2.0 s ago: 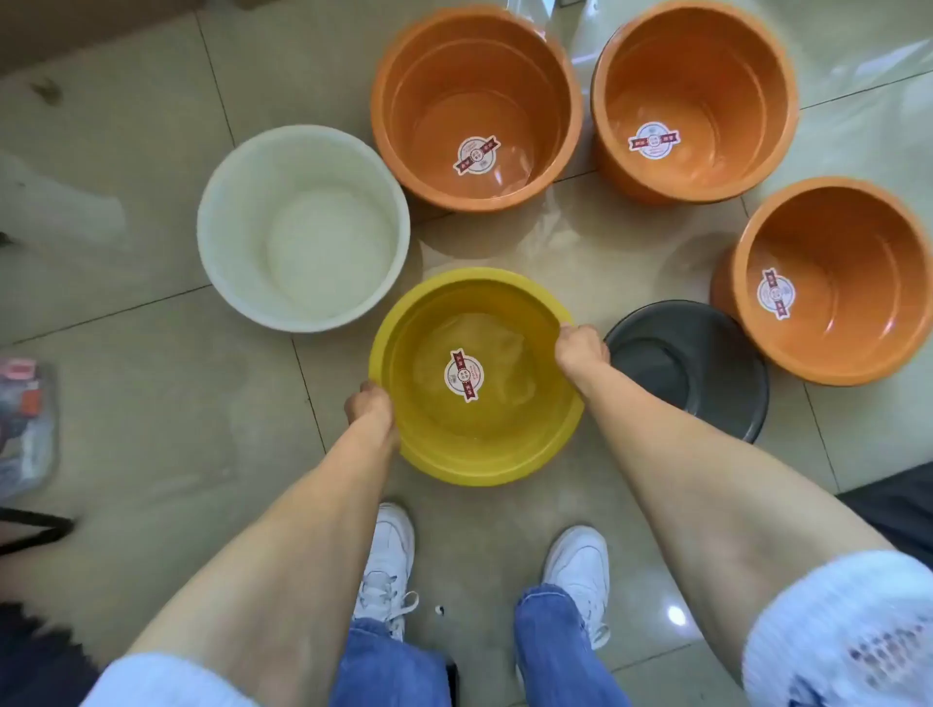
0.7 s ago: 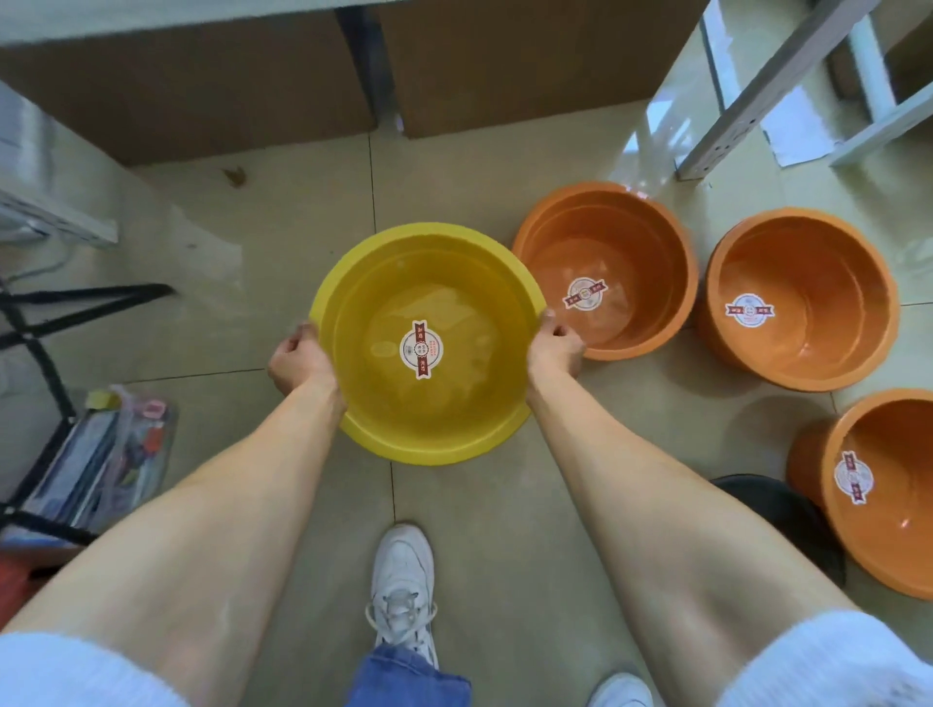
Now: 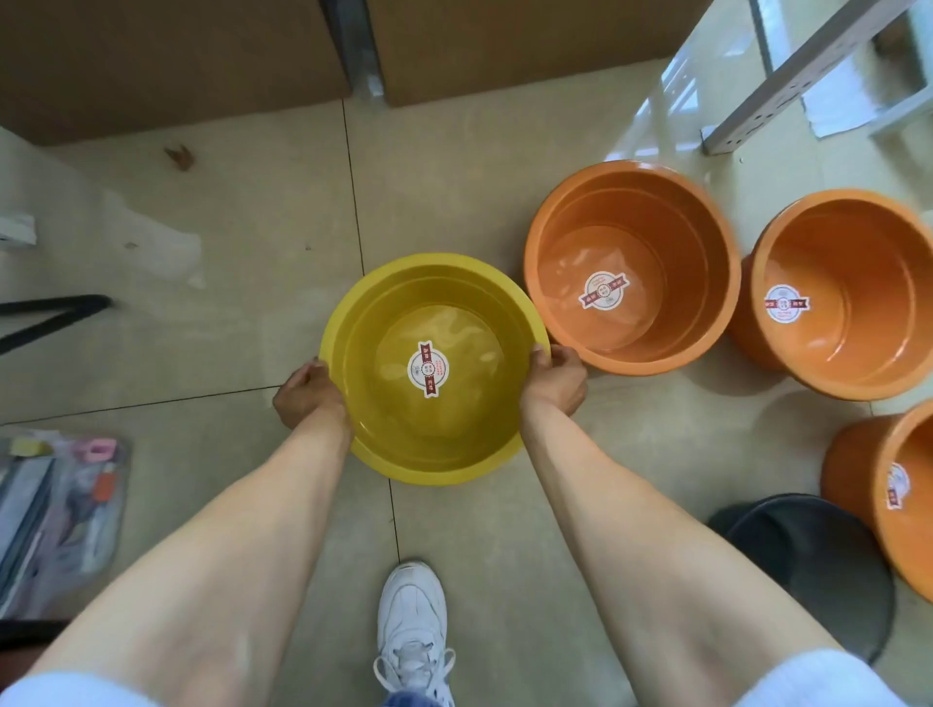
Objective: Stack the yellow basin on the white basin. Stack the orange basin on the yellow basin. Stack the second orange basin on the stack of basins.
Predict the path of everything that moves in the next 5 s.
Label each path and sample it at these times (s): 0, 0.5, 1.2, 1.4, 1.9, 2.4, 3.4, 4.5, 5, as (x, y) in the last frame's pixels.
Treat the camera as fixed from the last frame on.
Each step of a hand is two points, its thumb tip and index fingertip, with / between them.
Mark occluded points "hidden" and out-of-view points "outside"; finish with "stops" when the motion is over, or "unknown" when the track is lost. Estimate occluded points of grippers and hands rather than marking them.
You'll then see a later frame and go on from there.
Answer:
orange basin: (631, 268) (632, 265) (622, 276) (637, 265) (587, 240) (439, 332) (433, 336) stops
orange basin: (845, 294) (845, 294) (845, 294) (845, 294) (845, 294) (845, 294) (845, 294) (845, 295) (792, 314)
left hand: (322, 368)/(322, 362) (480, 267)/(482, 273) (541, 211)/(530, 224) (541, 203)/(539, 219) (439, 235)/(461, 241) (291, 358)/(310, 361) (490, 298)/(495, 298) (777, 258)/(749, 243) (704, 269)/(698, 279)
right hand: (538, 348)/(542, 352) (679, 325)/(650, 337) (740, 309)/(715, 312) (764, 298)/(751, 299) (786, 210)/(749, 238) (603, 294)/(572, 318) (608, 322)/(601, 327) outside/(929, 353) (918, 351)/(889, 347)

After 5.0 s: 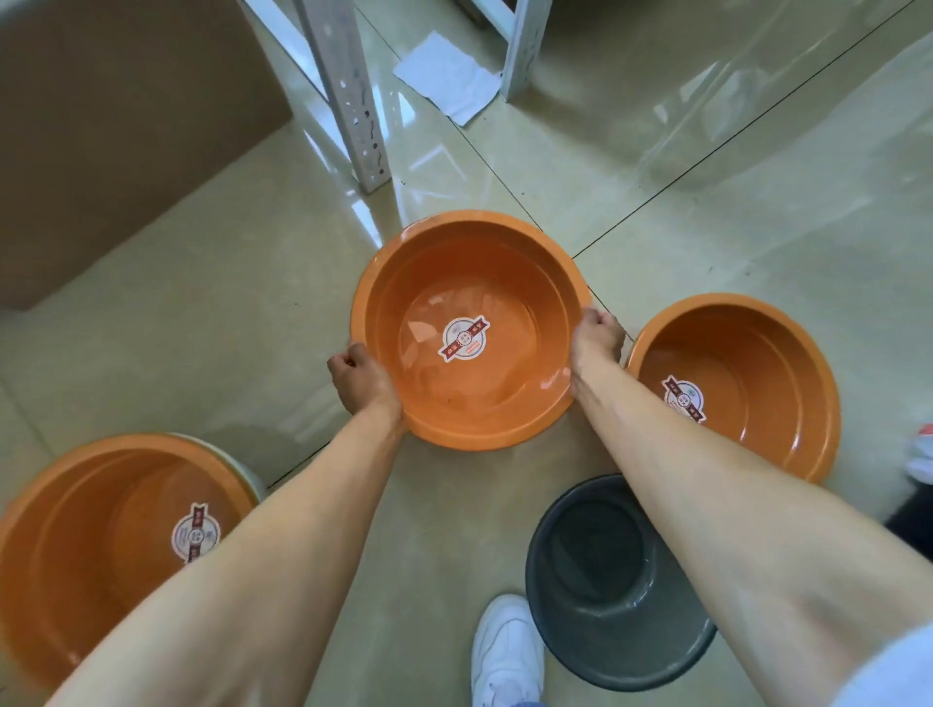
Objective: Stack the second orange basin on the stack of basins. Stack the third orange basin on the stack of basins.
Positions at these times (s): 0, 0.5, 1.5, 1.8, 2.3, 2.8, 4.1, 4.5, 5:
orange basin: (471, 329) (313, 371) (129, 578) (148, 560) stops
orange basin: (733, 395) (733, 395) (733, 395) (733, 395) (733, 395) (733, 395) (679, 377) (598, 345) (331, 403)
left hand: (349, 344)/(362, 348) (114, 424)/(176, 422) outside outside (183, 492)/(201, 481) (530, 405)/(549, 411) (615, 358)/(617, 366) (479, 358)/(504, 371) (83, 500)/(142, 515)
right hand: (591, 308)/(577, 310) (457, 286)/(440, 342) (205, 491)/(208, 516) (225, 496)/(230, 486) (288, 457)/(279, 468) (646, 407)/(610, 413) (844, 434)/(816, 427) (803, 356)/(754, 369) (476, 361)/(455, 389)

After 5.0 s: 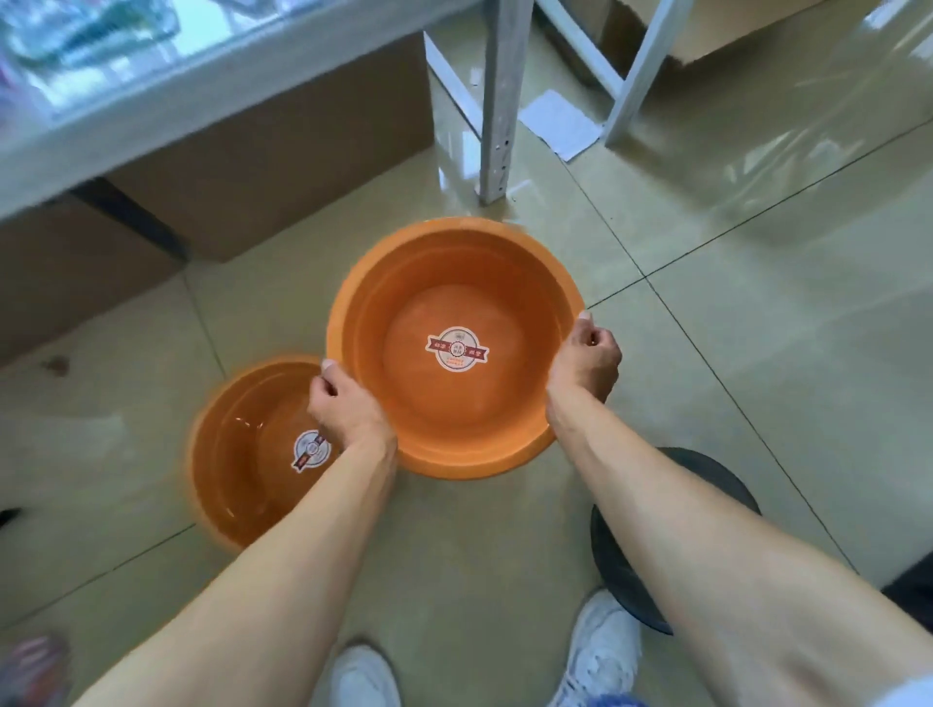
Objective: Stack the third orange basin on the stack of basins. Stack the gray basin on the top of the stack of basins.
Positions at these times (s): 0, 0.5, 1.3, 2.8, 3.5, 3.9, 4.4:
orange basin: (456, 347) (291, 412) (309, 451) (282, 455) stops
gray translucent basin: (674, 536) (674, 536) (674, 536) (675, 535) (621, 474) (455, 421) (234, 447)
left hand: (324, 361)/(355, 379) (89, 489)/(140, 484) (171, 501)/(164, 494) (609, 476)/(609, 484) (536, 417)/(544, 437) (341, 396)/(368, 400) (110, 466)/(155, 464)
right hand: (591, 309)/(567, 334) (377, 345)/(378, 360) (376, 400)/(383, 394) (762, 562)/(734, 563) (719, 476)/(681, 481) (573, 383)/(545, 410) (348, 370)/(343, 398)

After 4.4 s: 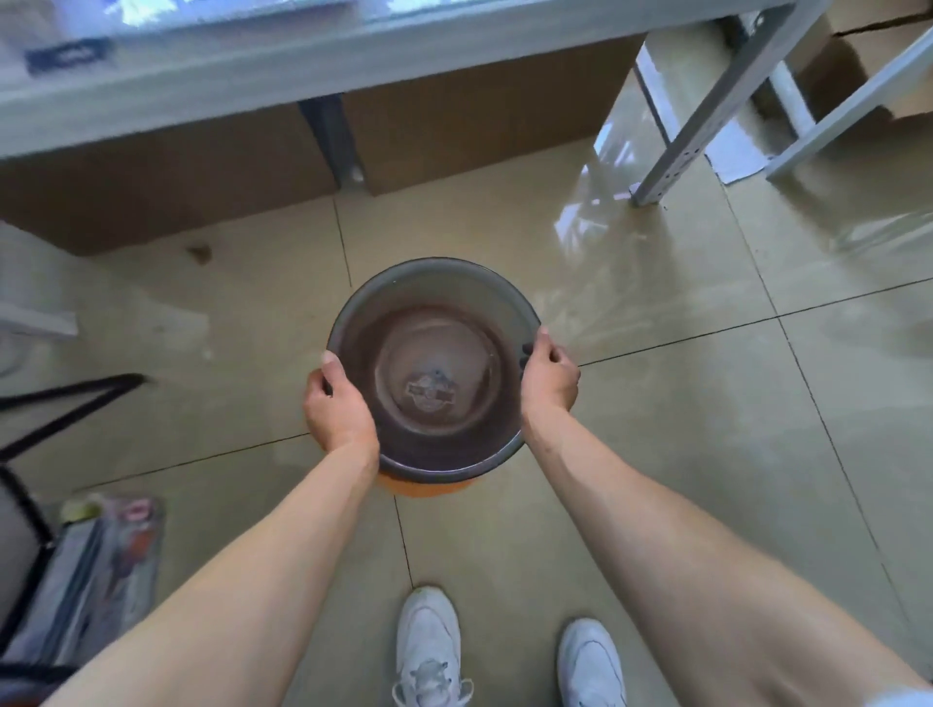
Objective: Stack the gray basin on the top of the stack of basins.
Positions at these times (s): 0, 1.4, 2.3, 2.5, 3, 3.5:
orange basin: (427, 485) (422, 393) (222, 348) (225, 361) (220, 356) (213, 355)
gray translucent basin: (436, 369) (418, 392) (220, 348) (223, 362) (220, 357) (213, 355)
left hand: (319, 356)/(341, 365) (358, 399)/(340, 422) (133, 376)/(149, 398) (142, 394)/(155, 413) (146, 390)/(117, 409) (245, 380)/(234, 344)
right hand: (546, 327)/(521, 352) (490, 369)/(504, 396) (311, 318)/(335, 325) (310, 329)/(335, 335) (306, 330)/(337, 333) (287, 343)/(312, 307)

